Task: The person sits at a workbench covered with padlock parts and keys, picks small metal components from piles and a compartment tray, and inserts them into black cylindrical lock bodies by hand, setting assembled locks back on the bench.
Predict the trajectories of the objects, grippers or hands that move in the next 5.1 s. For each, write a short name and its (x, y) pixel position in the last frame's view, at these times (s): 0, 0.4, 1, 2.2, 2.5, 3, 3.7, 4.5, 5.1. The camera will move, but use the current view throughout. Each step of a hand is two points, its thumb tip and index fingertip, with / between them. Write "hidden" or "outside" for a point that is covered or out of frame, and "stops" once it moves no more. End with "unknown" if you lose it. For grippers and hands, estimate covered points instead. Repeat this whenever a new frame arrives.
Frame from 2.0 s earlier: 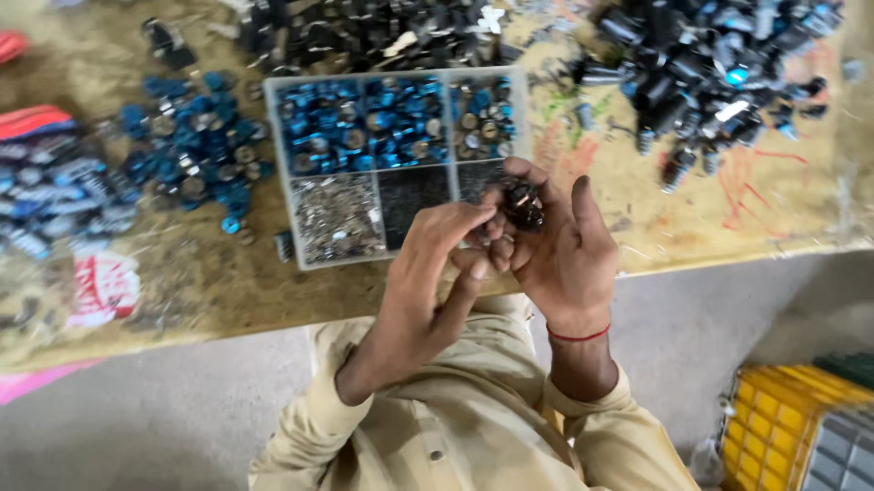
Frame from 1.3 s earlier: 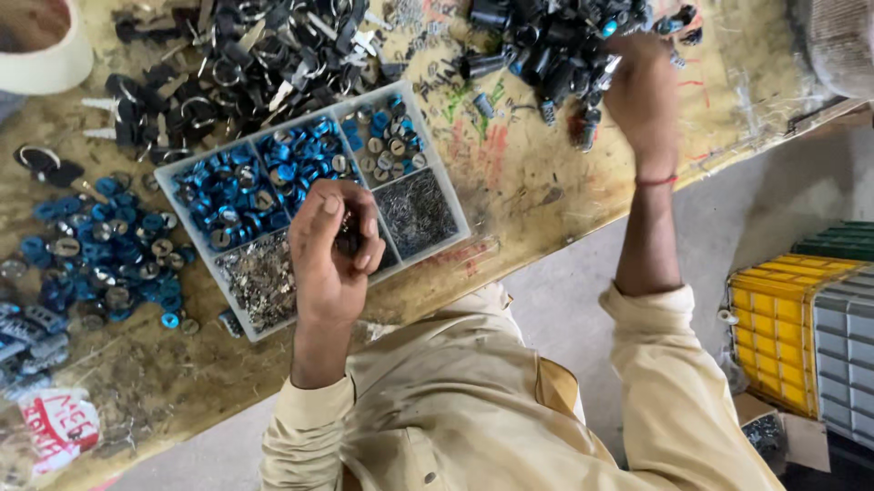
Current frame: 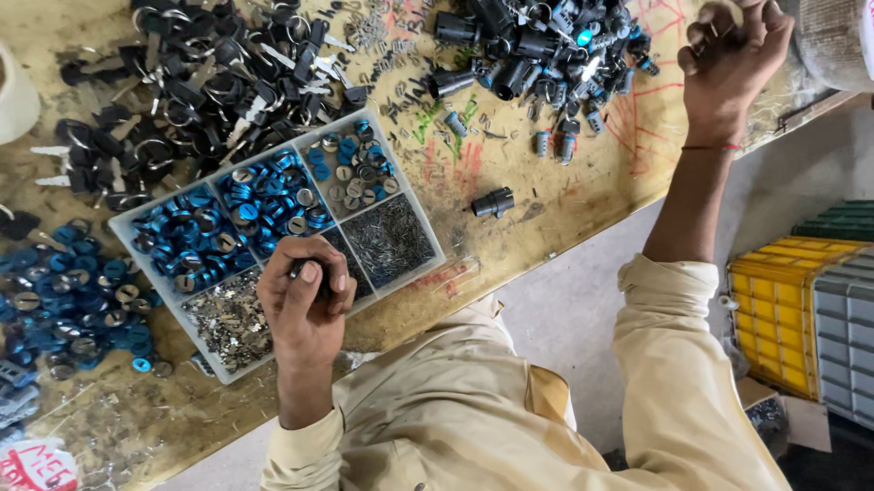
handful of dark keyed lock parts: hidden (713, 36) outside outside hidden hidden hidden hidden hidden
black cylindrical lock body: (493, 203) (493, 203) (493, 203) (493, 203) (493, 203) (493, 203) (502, 204) (392, 254) hidden
left hand: (310, 268)/(324, 260) (310, 270)/(325, 263) (317, 272)/(338, 261) (210, 374)/(173, 381) (189, 363)/(153, 373) (176, 409)/(149, 407) (363, 351)/(365, 340) (419, 254)/(414, 224) (374, 221)/(401, 209)
right hand: (746, 1)/(723, 16) outside/(704, 21) outside outside outside unknown

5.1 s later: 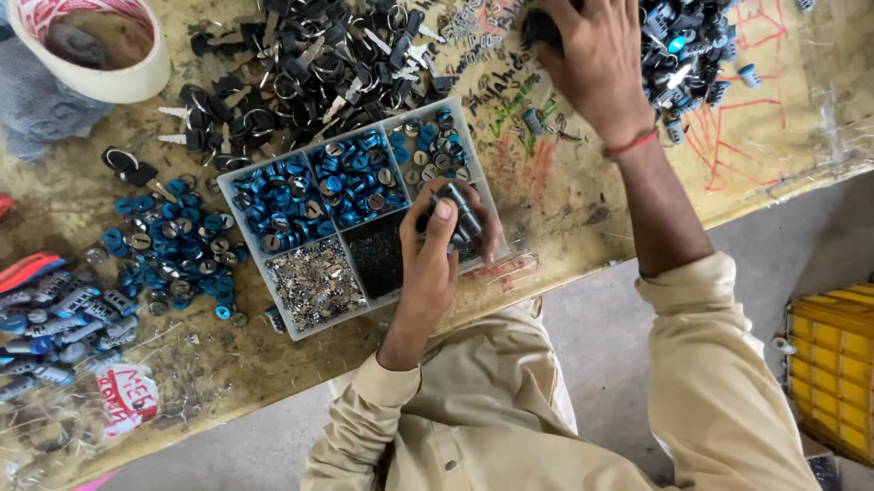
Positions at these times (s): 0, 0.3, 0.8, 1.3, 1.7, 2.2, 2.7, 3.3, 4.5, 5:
bunch of black lock bodies: (453, 218) (450, 223) (456, 223) (489, 232) (473, 249) (497, 245) (494, 241) (500, 246) (491, 246) (529, 248)
left hand: (444, 203)/(470, 196) (457, 209)/(479, 189) (483, 223)/(484, 198) (526, 241)/(508, 191) (509, 254)/(504, 228) (534, 260)/(528, 234) (532, 254)/(523, 235) (537, 258)/(525, 237) (528, 265)/(528, 229) (552, 259)/(540, 226)
right hand: (551, 59)/(571, 21) (648, 36)/(605, 49) (588, 12)/outside (522, 225)/(529, 194) (610, 86)/(617, 54) (676, 83)/(634, 81) (596, 70)/(617, 36) (600, 69)/(628, 46) (589, 0)/outside (544, 267)/(539, 222)

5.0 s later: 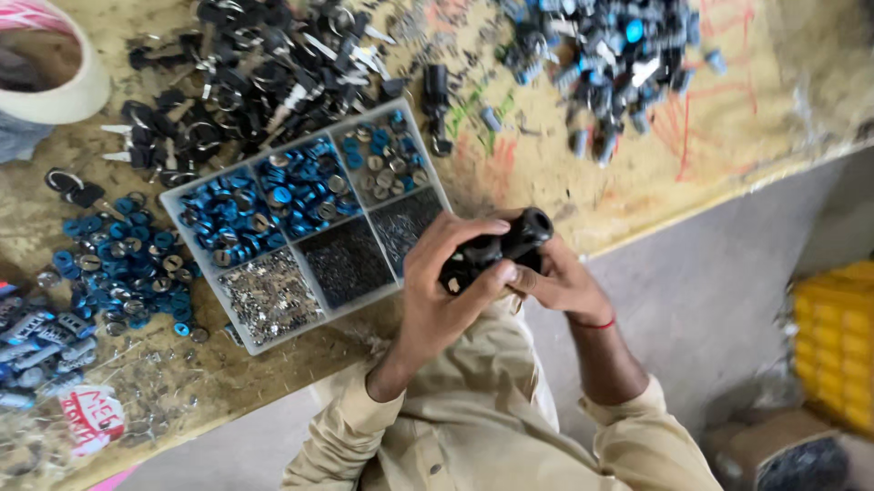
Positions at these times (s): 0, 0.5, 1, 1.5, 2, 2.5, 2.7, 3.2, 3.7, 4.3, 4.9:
bunch of black lock bodies: (492, 252) (570, 334) (551, 293) (565, 282) (561, 288) (579, 286) (608, 283) (577, 317) (569, 320) (598, 282) (565, 295)
left hand: (510, 264)/(495, 231) (585, 320)/(583, 300) (566, 305)/(566, 288) (576, 297)/(578, 267) (596, 320)/(617, 303) (484, 275)/(488, 256) (458, 265)/(457, 242) (454, 271)/(459, 259) (456, 271)/(456, 261) (447, 273)/(450, 265) (446, 275)/(446, 267)
right hand: (511, 270)/(505, 224) (588, 330)/(561, 311) (571, 292)/(546, 277) (578, 279)/(575, 255) (560, 280)/(569, 259) (616, 277)/(590, 266) (647, 279)/(623, 263) (612, 308)/(588, 296) (605, 308)/(579, 296) (636, 268)/(611, 256) (597, 280)/(575, 271)

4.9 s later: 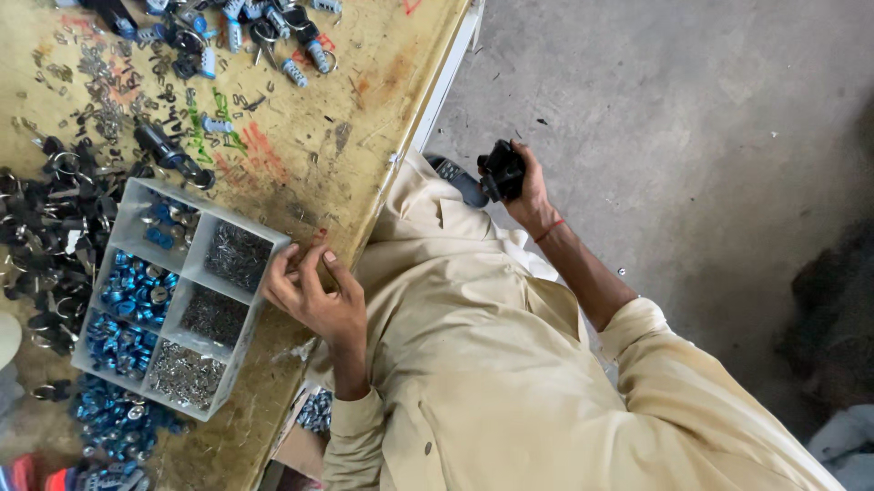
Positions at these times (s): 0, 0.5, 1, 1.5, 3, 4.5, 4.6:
bunch of black lock bodies: (501, 172) (489, 140) (491, 148) (499, 148) (449, 163) hidden hidden
left hand: (325, 253)/(323, 247) (323, 260)/(320, 255) (318, 259)/(318, 252) (309, 255)/(305, 251) (301, 265)/(295, 261) (276, 239)/(257, 221) (273, 236)/(252, 221)
right hand: (514, 134)/(493, 143) (505, 102)/(482, 113) (506, 110)/(481, 121) (519, 111)/(493, 119) (445, 110)/(423, 128) (173, 167)/(193, 118) (183, 163)/(205, 131)

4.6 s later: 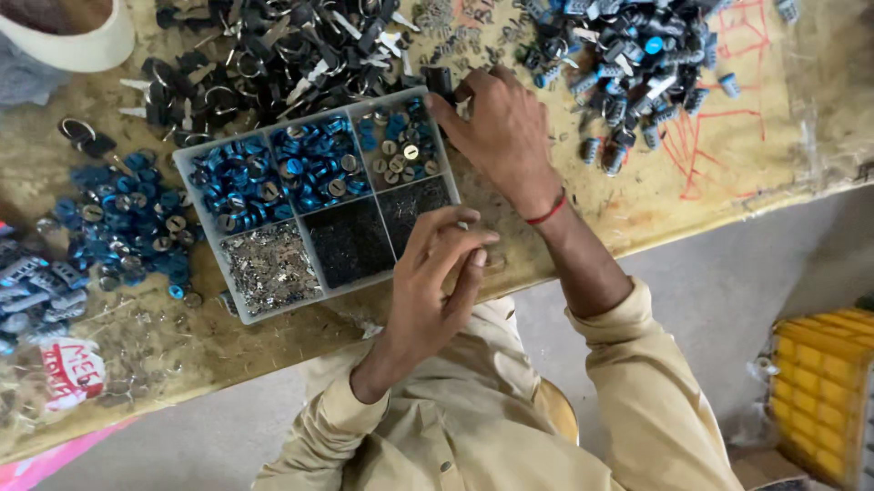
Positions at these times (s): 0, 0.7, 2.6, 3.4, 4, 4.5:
black lock body with key: (438, 86) (456, 145) stops
bunch of black lock bodies: hidden hidden (420, 216) (432, 229) (452, 226) (463, 229)
left hand: (479, 253)/(490, 236) (467, 252)/(478, 239) (411, 182)/(438, 172) (441, 202)/(456, 186) (466, 208)/(473, 203) (480, 218)/(485, 210)
right hand: (428, 100)/(463, 96) outside outside outside outside outside

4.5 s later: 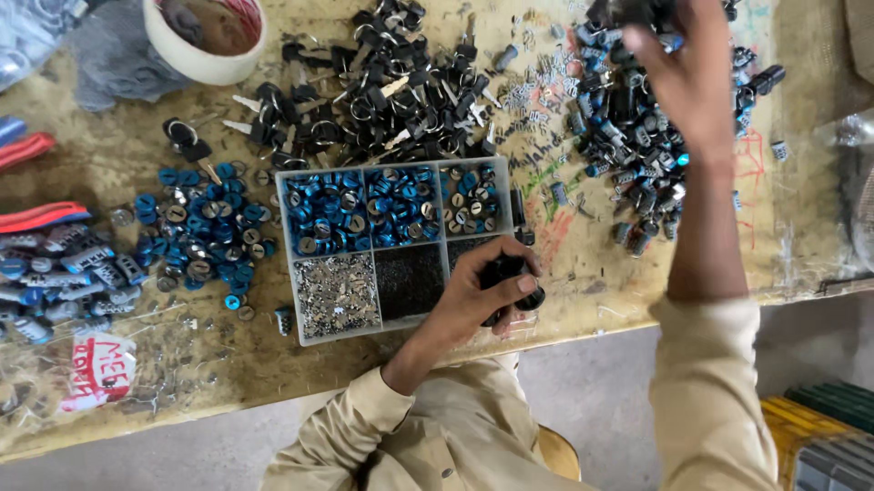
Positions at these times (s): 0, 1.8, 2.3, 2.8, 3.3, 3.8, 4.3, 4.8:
bunch of black lock bodies: (509, 286) (499, 292) (495, 298) (536, 319) (500, 290) stops
left hand: (530, 280)/(530, 272) (518, 285)/(517, 274) (511, 294)/(513, 282) (552, 319)/(546, 306) (518, 289)/(508, 269) (512, 295)/(504, 276) (515, 287)/(511, 272) (520, 294)/(516, 279)

